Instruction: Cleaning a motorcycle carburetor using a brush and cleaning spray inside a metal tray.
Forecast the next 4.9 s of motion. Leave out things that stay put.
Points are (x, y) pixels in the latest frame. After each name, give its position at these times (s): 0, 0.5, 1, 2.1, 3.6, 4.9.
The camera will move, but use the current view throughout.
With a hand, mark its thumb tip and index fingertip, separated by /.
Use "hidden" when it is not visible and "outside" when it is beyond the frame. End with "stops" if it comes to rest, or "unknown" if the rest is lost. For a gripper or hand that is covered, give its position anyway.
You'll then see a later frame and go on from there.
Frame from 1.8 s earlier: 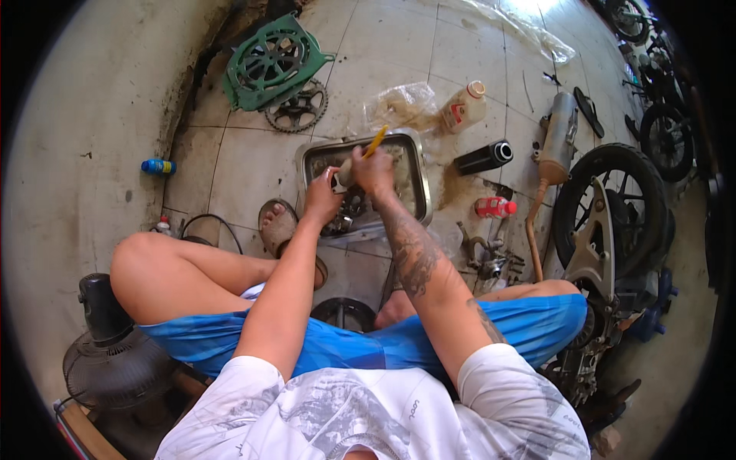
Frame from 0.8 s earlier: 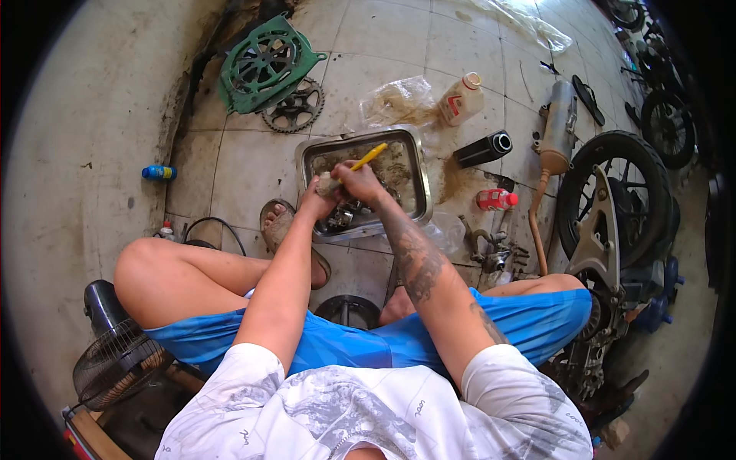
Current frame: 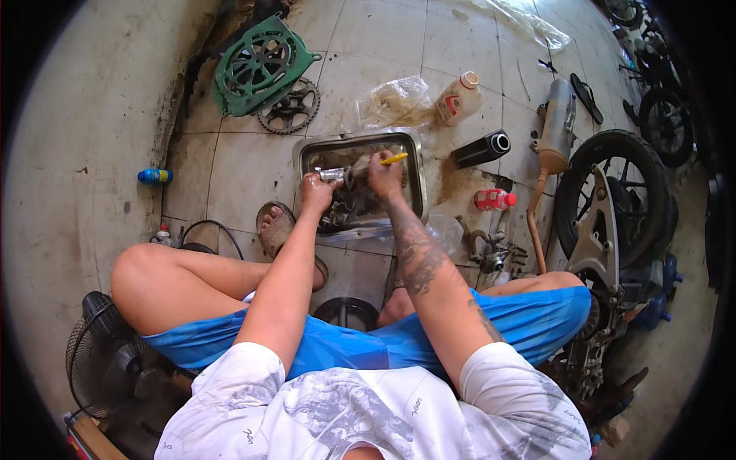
yellow-handled brush: (383, 162) (387, 198) stops
silver metal intake pipe: (333, 175) (326, 172) (343, 159) (330, 141) (335, 171) (350, 152)
left hand: (333, 182)/(327, 178) (322, 173)/(325, 178) (350, 199)/(349, 175) (361, 176)/(345, 177) (325, 204)/(322, 204) (366, 193)/(364, 194)
right hand: (368, 156)/(367, 160) (349, 154)/(343, 164) (351, 129)/(344, 143) (339, 107)/(337, 113) (335, 142)/(339, 148) (358, 113)/(351, 126)

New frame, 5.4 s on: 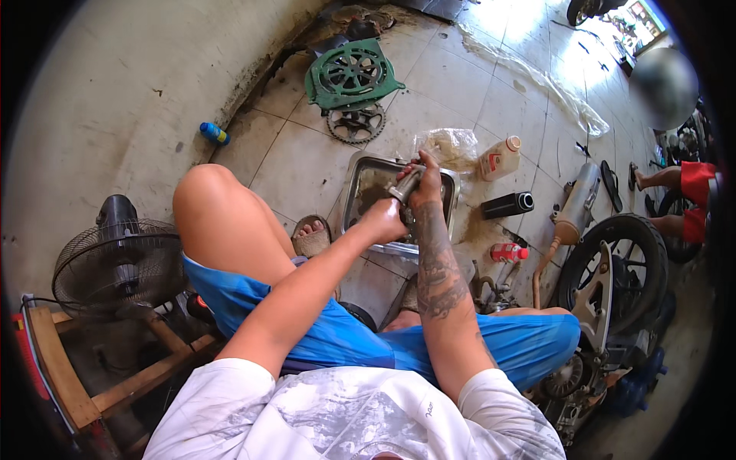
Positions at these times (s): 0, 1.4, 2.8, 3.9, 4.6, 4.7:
silver metal intake pipe: (406, 183) (426, 185) (429, 170) (429, 178) (430, 176) (449, 168)
left hand: (401, 221)/(399, 212) (427, 221)/(431, 217) (412, 213)/(419, 181) (421, 230)/(422, 201) (424, 215)/(420, 192) (436, 218)/(437, 193)
right hand: (423, 155)/(415, 162) (446, 156)/(437, 165) (452, 150)/(439, 154) (450, 147)/(441, 155) (418, 143)/(411, 152) (462, 142)/(456, 150)

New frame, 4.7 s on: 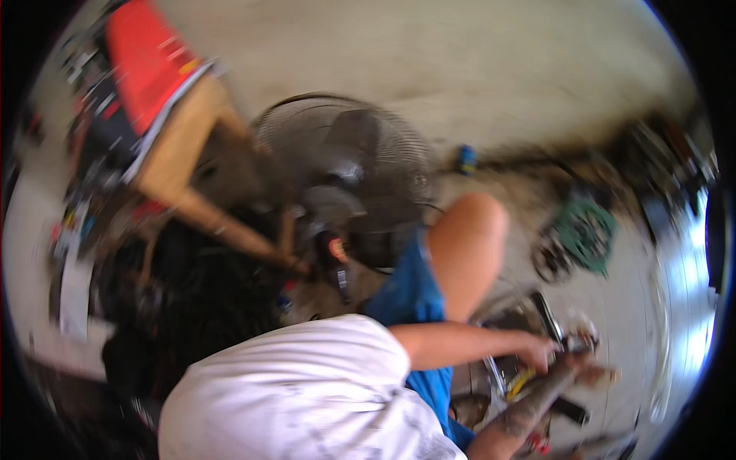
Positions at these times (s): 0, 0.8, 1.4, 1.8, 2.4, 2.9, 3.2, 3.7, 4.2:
silver metal intake pipe: (574, 345) (566, 314) (567, 327) (558, 337) (584, 333) (552, 333) (519, 303) (507, 308) (520, 322)
plastic bottle with red label: (597, 375) (597, 375) (597, 375) (597, 375) (597, 375) (597, 375) (597, 375) (606, 343) (575, 354)
left hand: (540, 369)/(553, 354) (539, 327)/(536, 326) (541, 335)/(541, 331) (544, 353)/(550, 339) (554, 339)/(545, 343) (545, 320)/(543, 340) (522, 309)/(519, 307) (506, 315)/(507, 308) (514, 325)/(518, 320)
right hand: (593, 336)/(586, 337) (591, 299)/(580, 296) (595, 298)/(586, 296) (566, 285)/(551, 282) (603, 315)/(596, 313) (573, 329)/(565, 327) (593, 348)/(600, 359) (603, 345)/(625, 344) (562, 354)/(574, 329)

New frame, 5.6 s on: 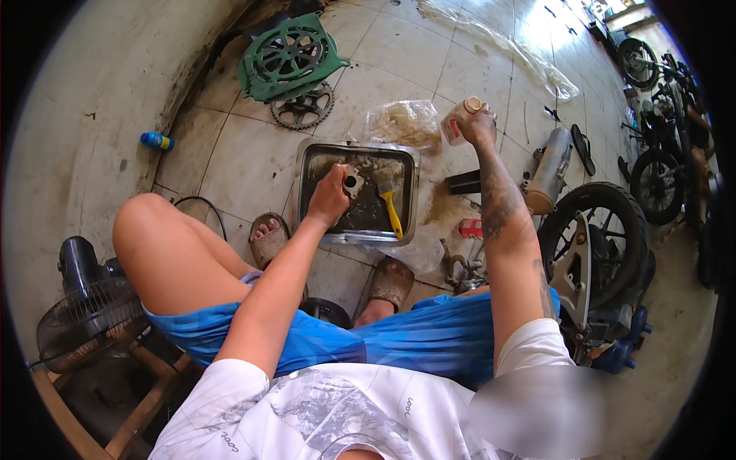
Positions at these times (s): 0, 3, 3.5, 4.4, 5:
silver metal intake pipe: (351, 182) (358, 201) stops
teal and purple spray can: hidden (419, 181) (399, 158) (406, 178) (405, 187)
left hand: (358, 187)/(343, 174) (347, 178)/(339, 179) (396, 144)/(407, 140) (408, 174)/(406, 147) (413, 178)/(408, 117)
right hand: (456, 120)/(478, 108) (411, 161)/(415, 135) (419, 139)/(434, 116) (507, 110)/(502, 113) (442, 129)/(444, 129)

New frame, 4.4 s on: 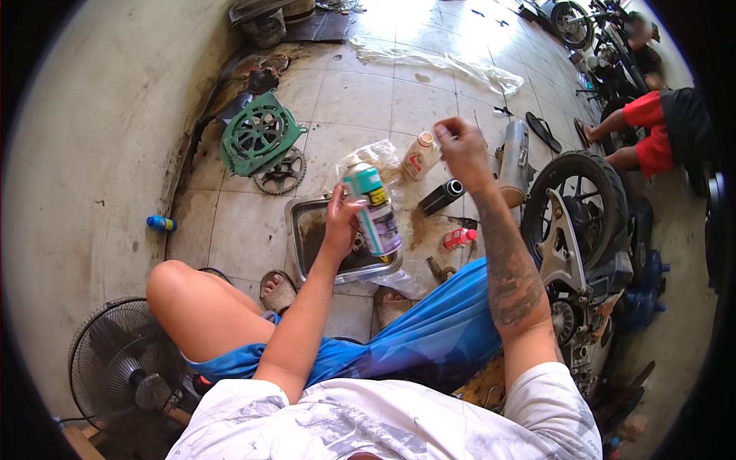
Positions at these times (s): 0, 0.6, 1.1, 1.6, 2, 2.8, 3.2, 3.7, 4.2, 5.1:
carburetor body: hidden hidden hidden (339, 261) (322, 258) (310, 213) (314, 216) (319, 208) stops
teal and purple spray can: (373, 208) (369, 214) (362, 218) (380, 199) (403, 202) (363, 255) (365, 262) (368, 264) (369, 268) (375, 265)
left hand: (373, 204)/(368, 184) (370, 205)/(359, 160) (375, 221)/(361, 168) (377, 200)/(346, 156) (331, 265)/(316, 244) (311, 208)/(304, 207) (321, 211)/(308, 210) (324, 212)/(307, 205) (332, 203)/(318, 195) (324, 205)/(323, 201)
right hand: (438, 127)/(436, 131) (386, 161)/(389, 161) (386, 167)/(388, 169) (348, 179)/(375, 141) (385, 180)/(393, 147) (345, 256)/(343, 222) (345, 256)/(348, 229) (350, 257)/(356, 229) (352, 261)/(359, 237) (357, 259)/(364, 235)

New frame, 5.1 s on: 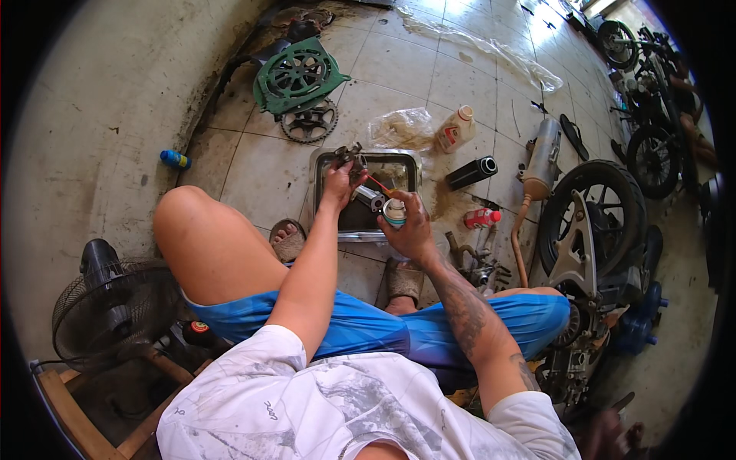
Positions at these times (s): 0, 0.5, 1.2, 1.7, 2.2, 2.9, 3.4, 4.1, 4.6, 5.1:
carburetor body: (348, 159) (339, 164) (345, 164) (353, 165) (353, 139) (354, 134) (358, 127) (348, 141) (342, 172) (343, 182)
teal and purple spray can: (398, 227) (380, 225) (397, 221) (413, 225) (422, 210) (420, 196) (420, 189) (423, 196) (388, 222) (384, 217)
left hand: (349, 160)/(349, 155) (343, 160)/(348, 159) (349, 167)/(349, 159) (344, 163)/(346, 152) (342, 136)/(348, 119) (348, 145)/(345, 118) (323, 119)/(347, 118) (328, 135)/(345, 131) (329, 167)/(342, 163) (334, 171)/(338, 173)
right hand: (380, 217)/(391, 194) (364, 221)/(374, 196) (381, 209)/(394, 186) (400, 200)/(415, 182) (412, 184)/(429, 168) (421, 168)/(443, 155) (430, 158)/(448, 149) (429, 165)/(447, 152) (371, 208)/(379, 184) (369, 202)/(377, 183)

